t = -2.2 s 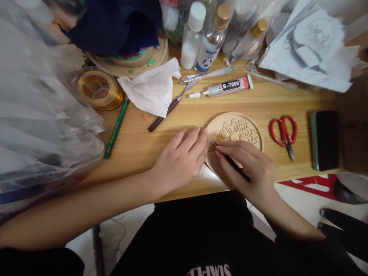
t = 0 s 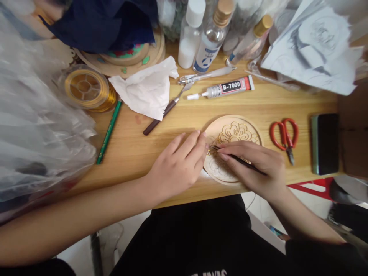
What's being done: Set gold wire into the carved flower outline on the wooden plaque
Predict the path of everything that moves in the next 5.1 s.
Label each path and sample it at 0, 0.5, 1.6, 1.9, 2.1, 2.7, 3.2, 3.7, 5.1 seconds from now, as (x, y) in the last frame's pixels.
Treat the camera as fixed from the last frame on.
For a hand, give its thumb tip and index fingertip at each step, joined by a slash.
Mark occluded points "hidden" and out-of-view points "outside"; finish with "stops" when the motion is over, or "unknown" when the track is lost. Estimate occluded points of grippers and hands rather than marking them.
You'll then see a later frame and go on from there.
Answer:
black tweezers: (239, 159) (235, 155) (236, 165) (233, 165) (230, 162) (230, 162) (258, 169) (278, 157) (236, 143)
round wooden plaque with flower pattern: (232, 150) (232, 150) (232, 150) (232, 150) (232, 150) (232, 150) (232, 152) (234, 153) (228, 157)
left hand: (201, 157)/(207, 145) (200, 157)/(207, 144) (202, 158)/(207, 143) (204, 156)/(206, 144) (202, 157)/(205, 146) (203, 157)/(206, 145) (200, 157)/(207, 147) (200, 158)/(208, 147) (196, 148)/(205, 141)
right hand: (223, 156)/(218, 154) (222, 155)/(217, 153) (219, 157)/(219, 153) (220, 160)/(216, 159) (222, 158)/(214, 160) (216, 166)/(210, 163) (237, 162)/(239, 155) (261, 147)/(267, 141) (229, 137)/(212, 130)

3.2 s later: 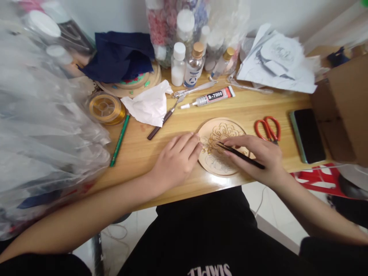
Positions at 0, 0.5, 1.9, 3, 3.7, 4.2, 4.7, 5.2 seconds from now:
black tweezers: (241, 156) (261, 147) (225, 139) (214, 131) (241, 143) (229, 145) (228, 148) (223, 154)
left hand: (196, 154)/(201, 145) (196, 154)/(202, 145) (192, 147)/(200, 141) (191, 146)/(201, 140) (192, 146)/(202, 139) (193, 145)/(202, 138) (192, 145)/(203, 138) (190, 145)/(202, 138)
right hand: (226, 153)/(225, 146) (246, 141)/(250, 135) (218, 135)/(204, 131) (209, 132)/(207, 136) (228, 142)/(224, 142) (216, 147)/(214, 143) (218, 150)/(213, 147) (216, 153)/(211, 153)

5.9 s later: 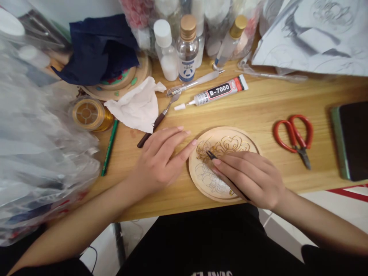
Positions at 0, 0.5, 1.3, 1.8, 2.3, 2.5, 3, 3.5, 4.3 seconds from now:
black tweezers: (227, 177) (247, 161) (245, 158) (231, 154) (228, 144) (227, 144) (229, 149) (231, 147) (229, 145)
left hand: (181, 154)/(196, 143) (202, 173)/(200, 150) (207, 178)/(200, 149) (210, 182)/(201, 149) (212, 187)/(200, 148) (212, 186)/(201, 147) (210, 186)/(202, 149) (210, 184)/(202, 149) (210, 182)/(201, 149)
right hand: (217, 168)/(212, 170) (228, 158)/(222, 149) (230, 158)/(221, 149) (222, 156)/(207, 159) (219, 149)/(206, 151) (217, 149)/(207, 152) (216, 153)/(205, 154) (220, 154)/(206, 152) (214, 151)/(205, 151)

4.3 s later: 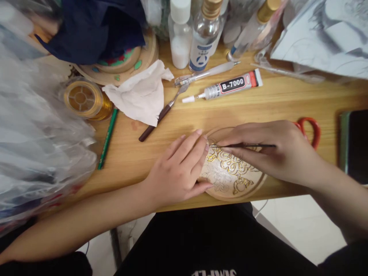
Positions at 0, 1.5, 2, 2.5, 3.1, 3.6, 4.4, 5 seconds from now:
black tweezers: (243, 146) (283, 160) (299, 159) (296, 159) (287, 169) (242, 162) (233, 140) (224, 138)
left hand: (215, 182)/(207, 147) (206, 178)/(207, 149) (203, 172)/(212, 145) (204, 174)/(212, 151) (205, 174)/(212, 151) (208, 178)/(209, 149) (208, 176)/(207, 149) (208, 175)/(208, 149)
right hand: (225, 151)/(216, 151) (255, 155)/(259, 147) (276, 150)/(284, 145) (273, 151)/(281, 146) (259, 161)/(266, 153) (226, 158)/(220, 153) (223, 143)/(215, 142) (219, 139)/(214, 140)

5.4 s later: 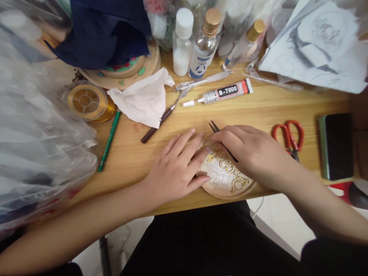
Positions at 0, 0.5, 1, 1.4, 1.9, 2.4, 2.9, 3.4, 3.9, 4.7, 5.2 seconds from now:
black tweezers: (224, 142) (232, 138) (228, 147) (224, 153) (233, 150) (257, 155) (262, 159) (268, 163) (241, 160) (239, 158) (237, 161)
right hand: (224, 141)/(216, 143) (221, 144)/(218, 142) (222, 146)/(215, 150) (216, 152)/(211, 154) (222, 153)/(217, 151) (239, 158)/(242, 153) (245, 163)/(249, 155) (245, 158)/(241, 148) (228, 159)/(222, 153) (226, 157)/(221, 151) (224, 159)/(219, 153)

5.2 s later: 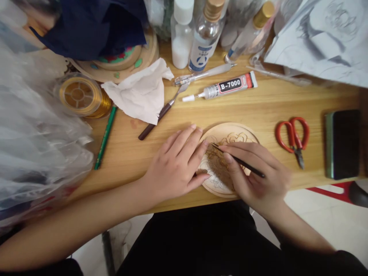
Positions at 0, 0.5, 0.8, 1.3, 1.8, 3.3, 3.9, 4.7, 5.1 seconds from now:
black tweezers: (239, 160) (239, 161) (246, 163) (264, 165) (265, 164) (232, 164) (305, 172) (290, 176) (260, 188)
left hand: (209, 172)/(207, 142) (208, 172)/(207, 143) (208, 172)/(206, 143) (206, 171)/(212, 143) (205, 169)/(212, 143) (207, 171)/(208, 140) (221, 190)/(210, 149) (213, 202)/(209, 171) (210, 211)/(221, 189)
right hand: (224, 158)/(220, 151) (226, 158)/(223, 150) (232, 161)/(231, 150) (245, 162)/(247, 152) (246, 161)/(249, 151) (225, 168)/(216, 155) (276, 167)/(291, 154) (267, 165)/(284, 154) (235, 181)/(244, 168)

